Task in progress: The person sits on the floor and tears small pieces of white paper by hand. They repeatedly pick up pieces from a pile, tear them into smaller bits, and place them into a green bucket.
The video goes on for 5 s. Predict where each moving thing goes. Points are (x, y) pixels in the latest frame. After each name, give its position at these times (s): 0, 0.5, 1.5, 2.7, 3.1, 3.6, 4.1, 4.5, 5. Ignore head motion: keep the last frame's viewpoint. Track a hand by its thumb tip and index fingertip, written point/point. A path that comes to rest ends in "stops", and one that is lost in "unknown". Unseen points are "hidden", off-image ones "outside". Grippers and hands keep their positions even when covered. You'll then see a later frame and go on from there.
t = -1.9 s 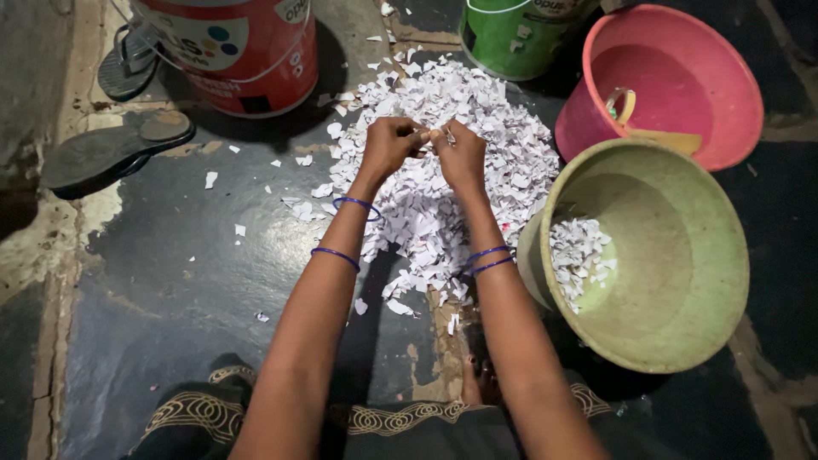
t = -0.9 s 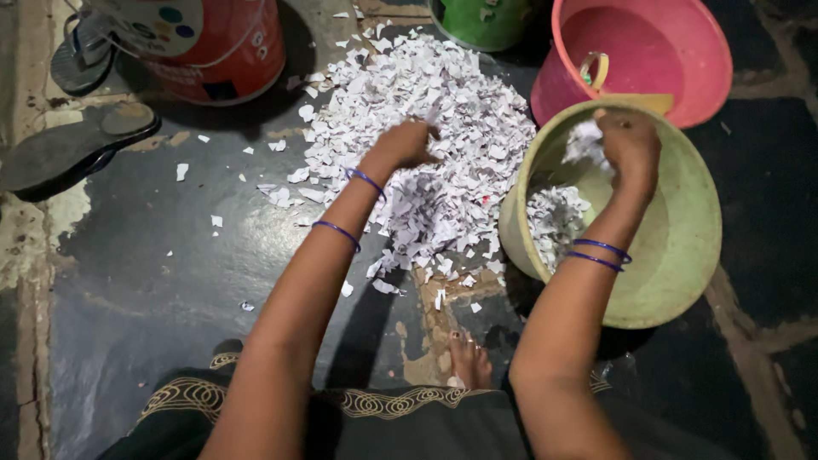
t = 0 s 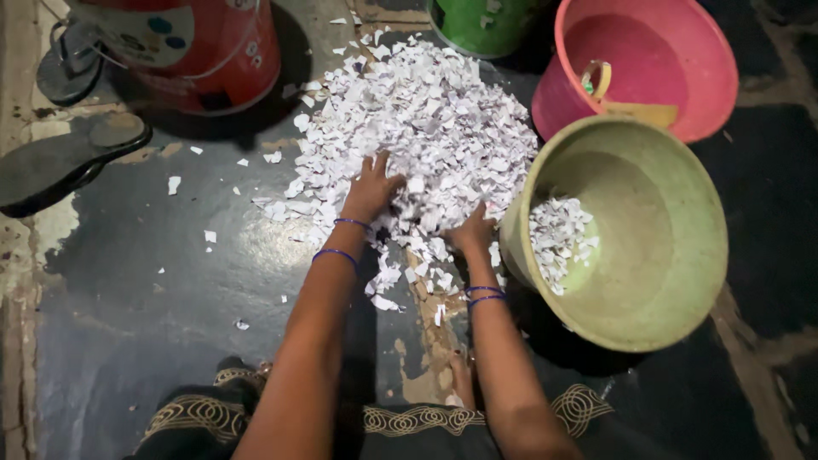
handful of white paper scraps: hidden (448, 139) (421, 124) (420, 104) (446, 127) (466, 131) (414, 151) (417, 122) (406, 121)
left hand: (395, 190)/(402, 185) (389, 148)/(379, 98) (416, 122)/(412, 115) (414, 95)/(415, 91) (436, 114)/(445, 99) (435, 122)/(435, 110) (403, 151)/(399, 139) (412, 118)/(410, 118) (406, 118)/(405, 112)
right hand: (444, 233)/(487, 203) (451, 153)/(452, 127) (421, 128)/(421, 123) (426, 97)/(424, 100) (445, 116)/(440, 114) (467, 113)/(465, 132) (421, 152)/(427, 149) (417, 121)/(416, 125) (405, 119)/(403, 119)

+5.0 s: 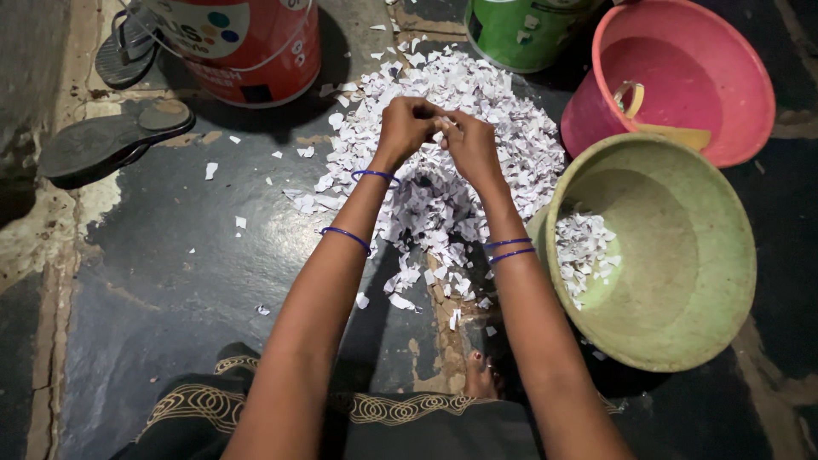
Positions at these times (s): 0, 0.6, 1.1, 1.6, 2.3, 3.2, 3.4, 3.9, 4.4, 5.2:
handful of white paper scraps: (442, 124) (477, 120) (468, 151) (433, 144) (474, 133) (407, 129) (417, 120) (474, 90) (414, 102) (440, 124)
left hand: (442, 122)/(442, 116) (420, 103)/(420, 95) (454, 127)/(455, 111) (426, 143)/(423, 149) (464, 117)/(462, 108) (391, 132)/(382, 123) (411, 119)/(410, 121) (410, 98)/(408, 95) (411, 100)/(411, 101) (418, 112)/(411, 95)
right hand: (442, 122)/(440, 122) (487, 91)/(476, 99) (463, 144)/(459, 151) (428, 146)/(437, 143) (495, 93)/(483, 113) (406, 131)/(409, 131) (417, 122)/(423, 122) (482, 61)/(473, 66) (421, 100)/(423, 101) (438, 115)/(434, 122)

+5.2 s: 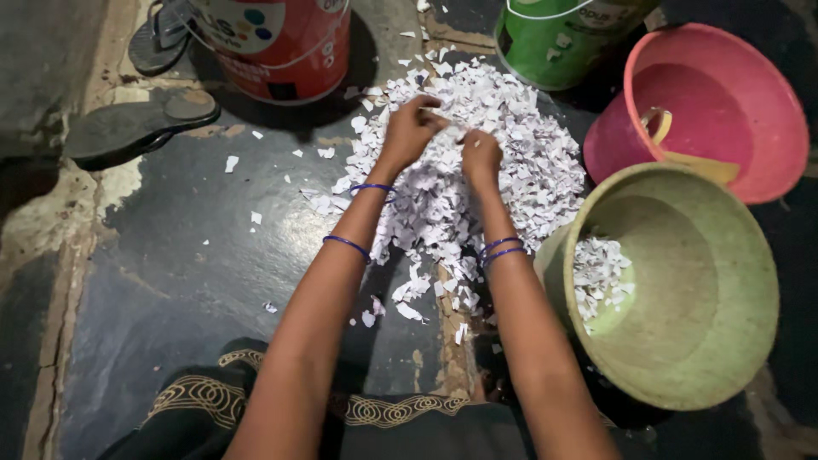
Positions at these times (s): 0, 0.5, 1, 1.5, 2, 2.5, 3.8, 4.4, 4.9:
handful of white paper scraps: (465, 138) (425, 164) (461, 127) (479, 133) (470, 122) (502, 147) (469, 191) (463, 144) (475, 127)
left hand: (445, 125)/(439, 107) (418, 163)/(409, 152) (461, 125)/(453, 125) (463, 111)/(453, 123) (465, 129)/(463, 120) (510, 121)/(514, 113) (411, 205)/(400, 171) (454, 140)/(451, 135) (428, 125)/(426, 127)
right hand: (463, 128)/(459, 135) (427, 163)/(434, 162) (466, 118)/(467, 135) (488, 112)/(483, 124) (472, 110)/(482, 122) (508, 133)/(496, 130) (447, 187)/(480, 168) (460, 147)/(458, 146) (458, 117)/(463, 122)

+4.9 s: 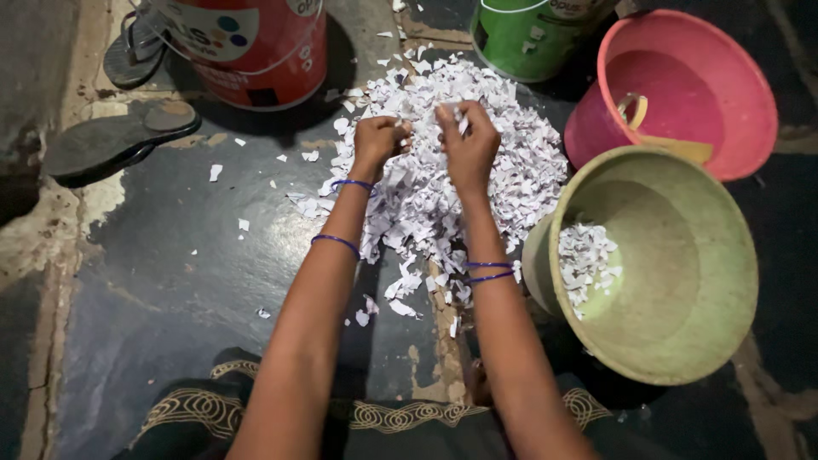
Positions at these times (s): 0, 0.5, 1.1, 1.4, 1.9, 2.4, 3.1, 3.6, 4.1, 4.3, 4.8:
pile of torn white paper: (445, 169) (445, 169) (445, 169) (445, 169) (445, 169) (448, 155) (447, 150) (446, 164) stops
handful of white paper scraps: (456, 123) (443, 125) (463, 144) (526, 127) hidden hidden hidden hidden hidden hidden hidden
handful of white paper scraps: hidden hidden hidden hidden hidden hidden (426, 197) (440, 150) (459, 142) (465, 150) (443, 132)
left hand: (410, 123)/(408, 125) (435, 119)/(433, 117) (452, 115)/(465, 104) (507, 142)/(512, 101) (401, 356)/(432, 338) (408, 194)/(415, 173) (420, 192)/(419, 174) (439, 147)/(434, 142) (456, 135)/(449, 147) (430, 126)/(431, 127) (428, 132)/(429, 135)
right hand: (438, 113)/(443, 118) (443, 114)/(443, 112) (474, 138)/(462, 133) (548, 96)/(539, 114) (616, 120)/(620, 131) (434, 204)/(464, 190) (423, 212)/(442, 197) (439, 155)/(446, 152) (465, 149)/(468, 150) (472, 149)/(466, 139) (444, 133)/(440, 113)

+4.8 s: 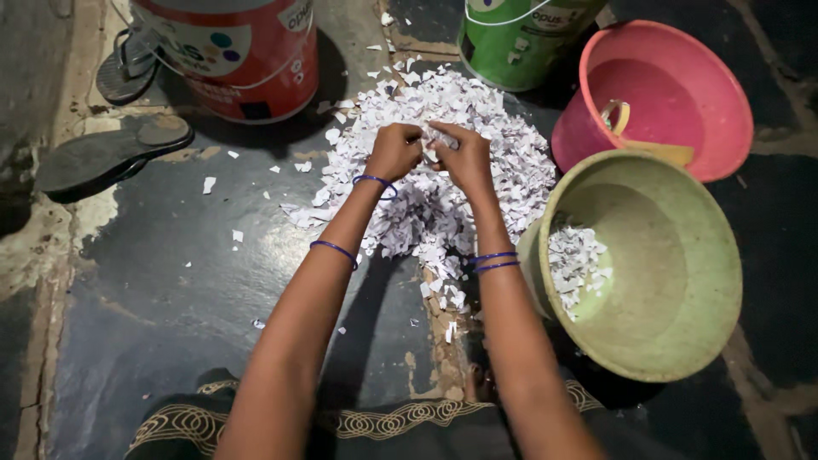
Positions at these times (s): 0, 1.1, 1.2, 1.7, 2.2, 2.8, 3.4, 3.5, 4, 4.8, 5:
handful of white paper scraps: (433, 142) (427, 132) (425, 132) (430, 128) (431, 132) (433, 135) (441, 129) (440, 126) (437, 122) (596, 133) (615, 194)
left hand: (419, 142)/(421, 145) (425, 123)/(422, 127) (414, 120)/(415, 125) (432, 120)/(427, 126) (420, 106)/(432, 125) (423, 108)/(426, 124) (431, 117)/(442, 121) (429, 114)/(441, 115) (421, 98)/(434, 106) (493, 120)/(477, 92) (429, 132)/(411, 122)
right hand: (435, 143)/(431, 124) (436, 138)/(435, 134) (433, 134)/(432, 131) (434, 132)/(434, 129) (443, 116)/(446, 109) (449, 126)/(448, 121) (441, 121)/(446, 104) (440, 120)/(440, 115) (451, 118)/(448, 110) (607, 114)/(592, 124) (620, 159)/(624, 170)

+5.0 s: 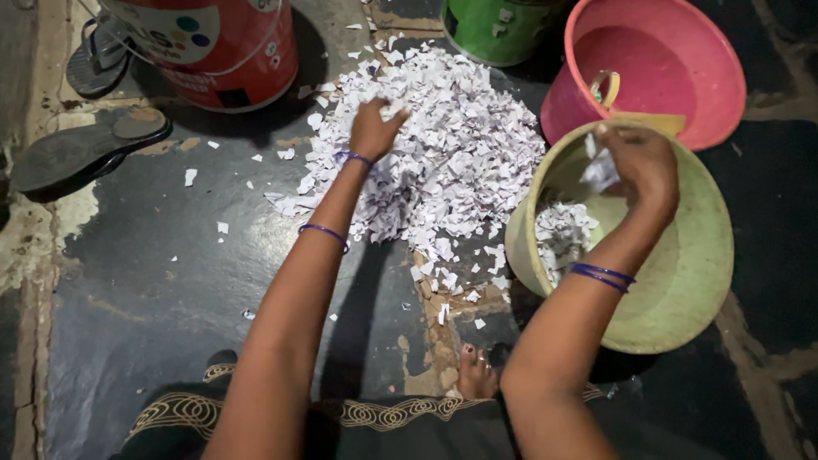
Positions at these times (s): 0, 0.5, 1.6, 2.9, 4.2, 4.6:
handful of white paper scraps: hidden hidden (419, 117) (442, 101) (415, 105) (436, 94)
left hand: (408, 113)/(390, 102) (376, 169)/(359, 146) (401, 108)/(400, 102) (419, 101)/(409, 109) (394, 85)/(393, 87) (425, 83)/(423, 99)
right hand: (602, 129)/(607, 140) (471, 164)/(510, 168) (418, 130)/(419, 116) (436, 93)/(436, 87) (420, 90)/(422, 86) (436, 85)/(451, 82)

